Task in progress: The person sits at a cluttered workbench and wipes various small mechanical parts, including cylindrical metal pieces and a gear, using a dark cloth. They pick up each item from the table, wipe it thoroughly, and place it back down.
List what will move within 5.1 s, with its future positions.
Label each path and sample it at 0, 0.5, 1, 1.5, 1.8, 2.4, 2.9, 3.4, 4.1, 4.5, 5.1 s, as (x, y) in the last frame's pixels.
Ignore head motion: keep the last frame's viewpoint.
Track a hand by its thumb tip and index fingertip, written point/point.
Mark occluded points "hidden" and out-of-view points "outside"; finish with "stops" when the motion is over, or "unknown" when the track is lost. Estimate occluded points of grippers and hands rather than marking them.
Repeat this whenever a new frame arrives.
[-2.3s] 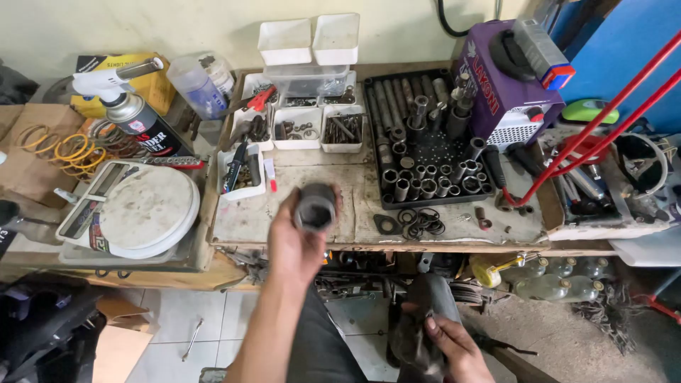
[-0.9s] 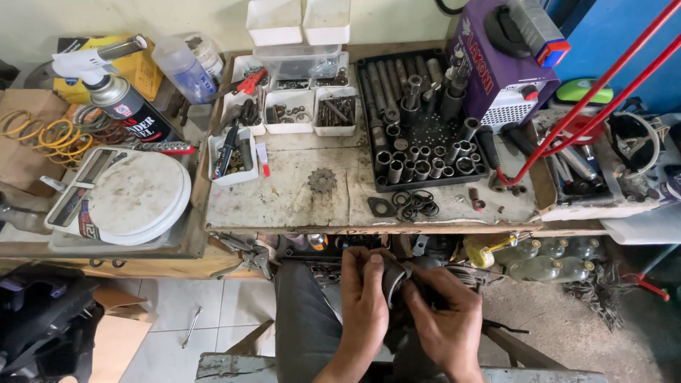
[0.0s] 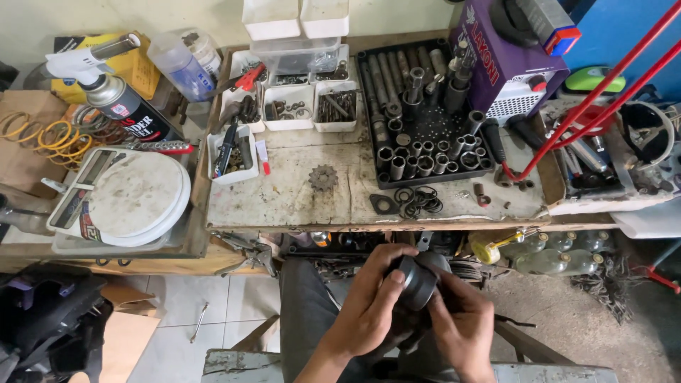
large dark metal socket: (415, 282) (403, 285) (423, 291) (421, 281) (396, 268) (395, 282) (424, 294) (432, 311) (417, 278) (415, 267) (421, 293)
dark cloth: (413, 322) (421, 289) (414, 334) (425, 323) (427, 312) (405, 292) (432, 274) (443, 340) (424, 346) (430, 336) (435, 340)
left hand: (401, 273)/(416, 251) (409, 280)/(418, 278) (410, 319)/(426, 267) (417, 304)/(420, 256) (389, 283)/(395, 242) (413, 299)/(413, 255) (409, 321)/(426, 267) (416, 329)/(443, 300) (427, 301)/(407, 260) (415, 292)/(410, 251) (440, 321)/(417, 256)
right hand: (428, 294)/(426, 271) (439, 299)/(437, 268) (435, 295)/(429, 272) (435, 292)/(431, 273) (446, 304)/(441, 271) (408, 295)/(405, 269) (452, 272)/(426, 259) (436, 271)/(419, 278) (444, 281)/(422, 274) (446, 306)/(429, 299) (448, 288)/(427, 265)

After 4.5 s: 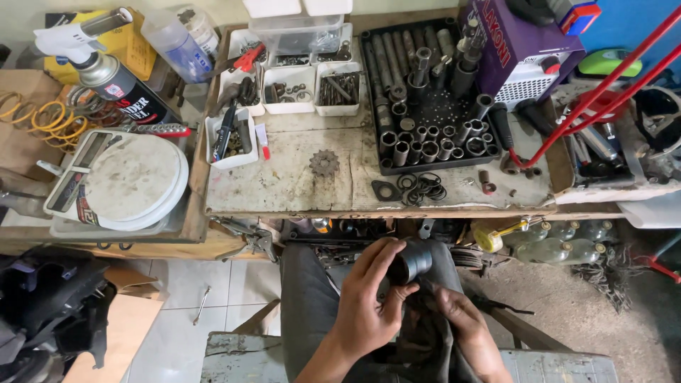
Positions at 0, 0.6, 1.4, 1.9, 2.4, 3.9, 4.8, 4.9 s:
large dark metal socket: (411, 263) (416, 289) (399, 297) (402, 303) (403, 304) (401, 297) hidden hidden
dark cloth: (428, 330) (432, 334) (454, 309) (436, 307) (446, 313) (431, 294) (410, 301) (402, 297)
left hand: (411, 287)/(405, 246) (436, 317)/(413, 252) (419, 307)/(401, 254) (412, 316)/(412, 279) (406, 311)/(408, 277) (409, 311)/(408, 284) (415, 307)/(406, 289) (408, 303)/(403, 282)
right hand: (444, 299)/(427, 293) (445, 282)/(424, 259) (442, 305)/(432, 288) (412, 315)/(423, 293) (421, 307)/(434, 316) (439, 281)/(441, 281) (428, 270)/(424, 257) (405, 300)/(405, 260)

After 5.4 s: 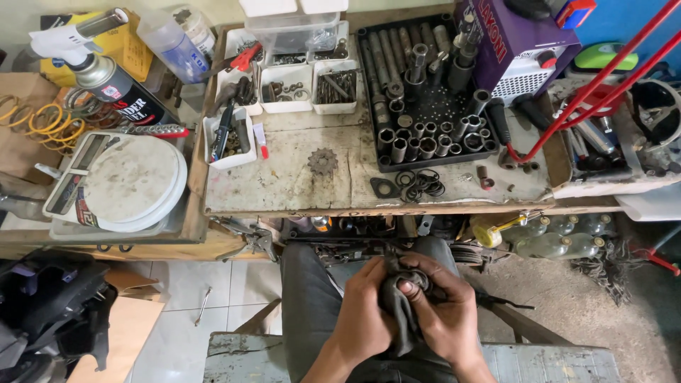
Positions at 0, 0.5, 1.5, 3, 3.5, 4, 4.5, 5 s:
large dark metal socket: hidden (369, 242) (482, 79) (444, 118) stops
dark cloth: (404, 302) (442, 286) (437, 295) hidden (433, 290) (421, 297) (431, 277) (456, 288)
small metal gear: (322, 162) (322, 162) (322, 162) (319, 166) (318, 167) (364, 212) (405, 280) (427, 294)
left hand: (404, 302)/(410, 269) (414, 260)/(380, 241) (472, 103)/(449, 71) (330, 183)/(308, 160) (333, 178)/(306, 163) (377, 233)/(351, 195) (407, 299)/(403, 260) (426, 316)/(425, 275)
right hand: (402, 288)/(402, 262) (451, 275)/(433, 266) (437, 280)/(423, 278) unknown

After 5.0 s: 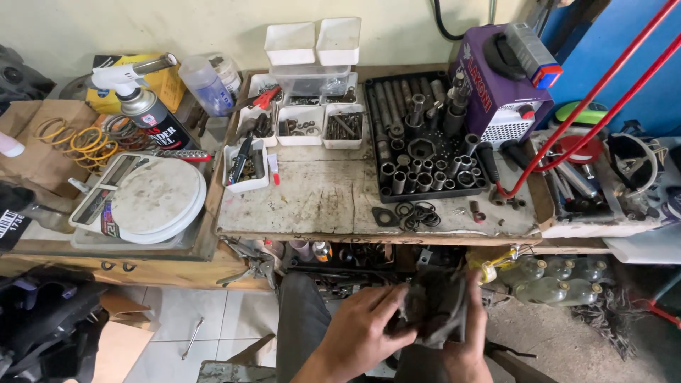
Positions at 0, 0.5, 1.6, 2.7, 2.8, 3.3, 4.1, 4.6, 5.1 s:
dark cloth: (438, 305) (440, 322) (424, 307) (431, 307) (434, 306) (444, 316) (447, 313) (443, 316) (438, 316)
small metal gear: (410, 306) (411, 301) (408, 298) (410, 285) (412, 287) (421, 284) (343, 209) (325, 205) (325, 205)
white plastic bin of brass hardware: (246, 167) (246, 167) (246, 167) (246, 167) (246, 167) (246, 167) (246, 167) (246, 167) (235, 159)
left hand: (409, 327)/(407, 286) (413, 321)/(407, 284) (412, 324)/(409, 285) (411, 307)/(404, 265) (414, 307)/(407, 261) (427, 308)/(421, 259) (348, 217)/(345, 199) (305, 204)/(290, 195) (261, 171)/(251, 176)
right hand: (478, 289)/(446, 262) (464, 292)/(431, 288) (415, 320)/(417, 287) (424, 301)/(420, 284) (425, 302)/(422, 284) (441, 307)/(437, 290) (443, 300)/(438, 286) (439, 301)/(435, 289) (434, 303)/(433, 288)

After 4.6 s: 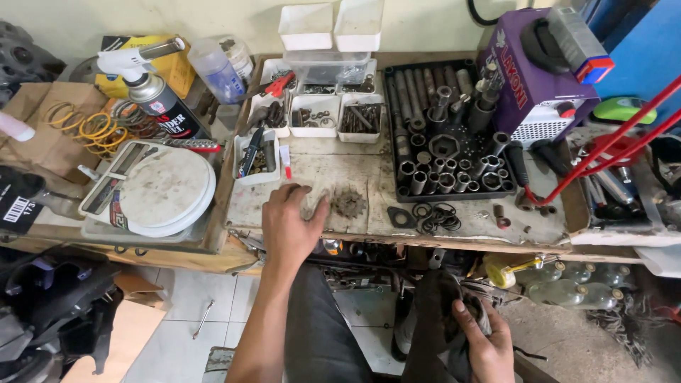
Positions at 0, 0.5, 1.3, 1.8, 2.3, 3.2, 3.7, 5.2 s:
dark cloth: (464, 324) (458, 323) (461, 324) (434, 322) (442, 321) (423, 298) (412, 303) (463, 337)
slim metal socket tube: (270, 156) (269, 163) (267, 173) (344, 243) (424, 313) (399, 284) (390, 303) (418, 302)
left hand: (325, 200)/(309, 189) (280, 160)/(269, 165) (283, 171)/(280, 168) (428, 309)/(416, 303) (415, 278)/(421, 290) (407, 291)/(410, 273) (405, 310)/(416, 285) (407, 287)/(402, 312)
right hand: (460, 309)/(456, 295) (455, 309)/(454, 293) (494, 304)/(466, 283) (441, 314)/(431, 305) (441, 303)/(430, 299) (428, 289)/(416, 278) (424, 322)/(418, 296) (437, 326)/(437, 310)

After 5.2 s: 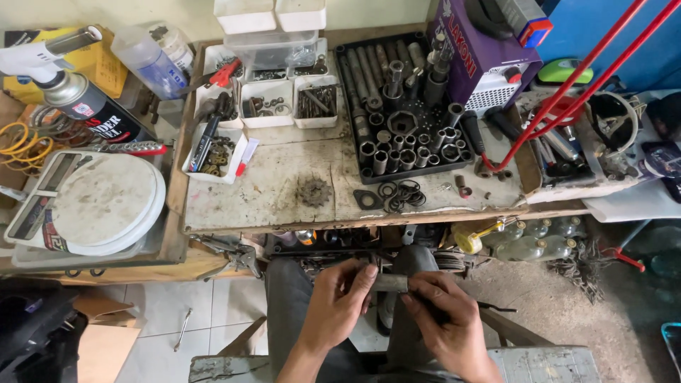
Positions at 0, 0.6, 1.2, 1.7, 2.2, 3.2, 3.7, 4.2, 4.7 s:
dark cloth: (434, 309) (447, 309) (443, 329) (446, 299) (432, 303) (450, 301) (448, 303) (447, 302) (439, 311)
slim metal socket tube: (387, 283) (393, 286) (412, 289) (401, 291) (410, 286) hidden hidden hidden (399, 105)
left hand: (375, 270)/(373, 294) (393, 285)/(391, 279) (402, 298)/(410, 292) (405, 308)/(407, 270) (414, 298)/(408, 269) (414, 93)/(423, 87) (417, 86)/(421, 89) (425, 97)/(419, 88) (388, 256)/(385, 265)
right hand: (409, 302)/(407, 286) (425, 310)/(419, 293) (435, 297)/(431, 288) (486, 279)/(458, 272) (414, 308)/(421, 281) (451, 301)/(447, 295) (448, 302)/(445, 297) (448, 301)/(445, 294) (461, 289)/(445, 287)

